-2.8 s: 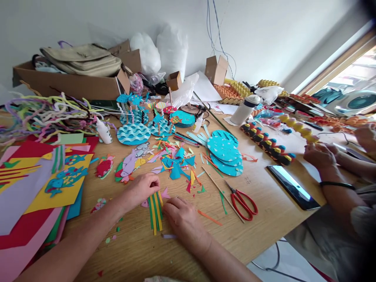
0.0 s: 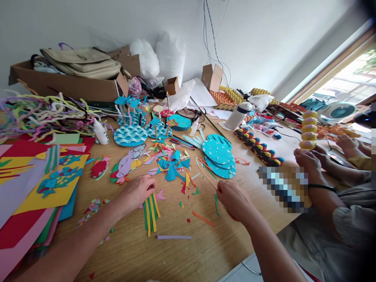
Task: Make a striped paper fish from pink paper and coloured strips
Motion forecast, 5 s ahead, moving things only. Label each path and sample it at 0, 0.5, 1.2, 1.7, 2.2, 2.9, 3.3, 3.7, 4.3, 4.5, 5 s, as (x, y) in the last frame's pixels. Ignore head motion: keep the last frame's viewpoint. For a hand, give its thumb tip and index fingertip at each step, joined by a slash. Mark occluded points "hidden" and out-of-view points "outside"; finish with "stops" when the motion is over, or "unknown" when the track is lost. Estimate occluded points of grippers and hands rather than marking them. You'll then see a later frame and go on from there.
wooden stick: (214, 186) (216, 163) (163, 181) (155, 171) (157, 170) (155, 167) (158, 168) (171, 173) (172, 174) (170, 176) (171, 177)
left hand: (151, 187)/(152, 192) (149, 189)/(151, 193) (144, 222)/(159, 213) (148, 224)/(160, 215) (146, 224)/(159, 215) (146, 225)/(160, 215) (148, 225)/(160, 215) (142, 220)/(157, 215) (130, 207)/(141, 202) (128, 207)/(142, 196) (134, 203)/(152, 191)
right hand: (221, 190)/(219, 194) (206, 177)/(203, 178) (159, 190)/(157, 194) (154, 180)/(154, 186) (156, 181)/(157, 186) (154, 176)/(154, 181) (156, 179)/(156, 185) (164, 179)/(161, 184) (164, 182)/(161, 188) (163, 183)/(161, 190) (163, 185)/(160, 193)

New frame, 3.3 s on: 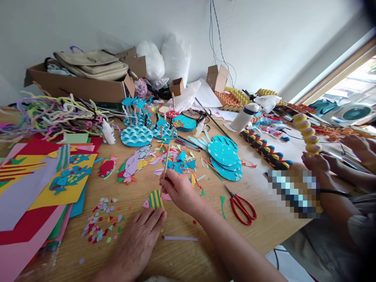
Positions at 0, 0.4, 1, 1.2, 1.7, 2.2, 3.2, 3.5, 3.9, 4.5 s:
wooden stick: (165, 169) (179, 175) (180, 176) (178, 178) (179, 179) (174, 186) (176, 191) (172, 193) (215, 173) (218, 190)
left hand: (154, 226)/(166, 215) (149, 221)/(163, 216) (138, 207)/(148, 202) (136, 206)/(150, 197) (142, 203)/(159, 192) (148, 198)/(166, 187) (151, 197)/(164, 189) (151, 198)/(164, 189) (146, 199)/(162, 190) (143, 195)/(158, 187)
right hand: (163, 180)/(163, 186) (172, 180)/(168, 185) (172, 183)/(169, 189) (170, 184)/(168, 191) (170, 186)/(167, 194) (166, 193)/(163, 199) (168, 197)/(163, 203) (166, 198)/(162, 205) (208, 178)/(207, 179) (218, 191)/(220, 199)

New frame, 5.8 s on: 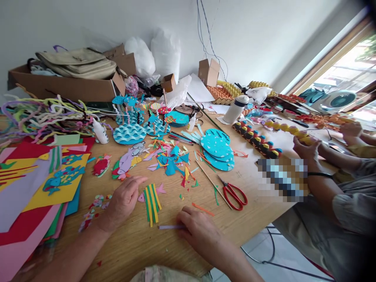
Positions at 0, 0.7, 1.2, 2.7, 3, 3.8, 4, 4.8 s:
green paper strip: hidden hidden hidden hidden (205, 155) (168, 188) (165, 185) (167, 189)
left hand: (135, 185)/(148, 179) (136, 186)/(149, 181) (136, 186)/(148, 182) (137, 187)/(149, 183) (137, 187)/(149, 183) (175, 181)/(169, 187) (171, 178)/(165, 184) (173, 181)/(166, 189)
right hand: (184, 230)/(179, 230) (166, 227)/(165, 227) (194, 197)/(189, 198) (206, 160)/(203, 161) (208, 162)/(205, 163) (174, 200)/(177, 201) (180, 189)/(179, 190) (173, 191)/(166, 192)

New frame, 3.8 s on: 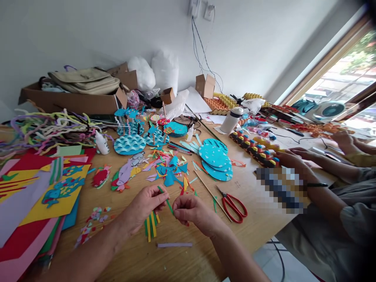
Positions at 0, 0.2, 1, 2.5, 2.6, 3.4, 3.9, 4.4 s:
green paper strip: (166, 200) (164, 197) (166, 200) (157, 207) stops
left hand: (174, 192)/(168, 199) (169, 189)/(164, 196) (172, 193)/(164, 200) (156, 195)/(155, 199) stops
right hand: (173, 212)/(175, 213) (179, 200)/(178, 202) (171, 203)/(165, 204) (162, 213)/(161, 216) (162, 214)/(160, 216) stops

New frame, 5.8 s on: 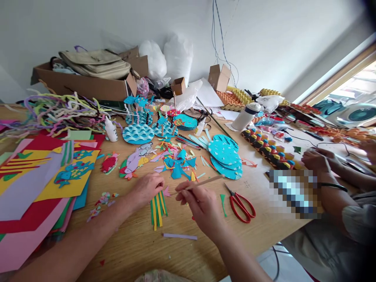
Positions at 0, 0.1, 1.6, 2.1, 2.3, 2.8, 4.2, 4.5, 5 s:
wooden stick: (196, 185) (182, 183) (178, 190) (179, 190) (183, 198) (183, 196) (175, 171) (173, 173) (169, 168)
left hand: (160, 186)/(161, 191) (161, 186)/(161, 191) (161, 186)/(161, 191) (161, 186)/(161, 190) (160, 186)/(161, 190) (160, 186)/(161, 191) (160, 221)/(168, 207) stops
right hand: (183, 190)/(177, 194) (172, 188)/(167, 192) (171, 193)/(164, 195) (171, 194)/(164, 196) (174, 198)/(166, 199) (173, 196)/(165, 199) (169, 178)/(166, 185) (167, 178)/(166, 186) (165, 175)/(164, 183)

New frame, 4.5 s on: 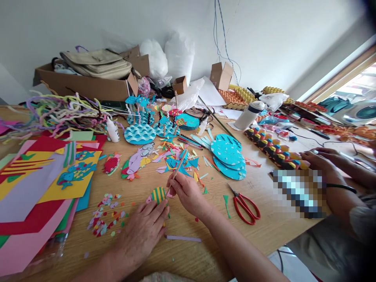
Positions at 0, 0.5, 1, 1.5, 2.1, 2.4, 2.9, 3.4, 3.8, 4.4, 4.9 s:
wooden stick: (176, 174) (172, 169) (177, 172) (172, 165) (181, 179) (192, 189) (191, 196) (195, 204) (191, 200) stops
left hand: (165, 225)/(171, 210) (164, 224)/(170, 210) (167, 228)/(170, 210) (167, 229)/(170, 212) (158, 217)/(166, 209) (163, 193)/(169, 195) (164, 196)/(168, 198) stops
right hand: (170, 179)/(168, 187) (167, 176)/(167, 184) (172, 178)/(170, 185) (168, 172)/(167, 179) (175, 183)/(173, 190) (179, 192)/(174, 196) (178, 196)/(172, 200) (178, 200)/(172, 204) stops

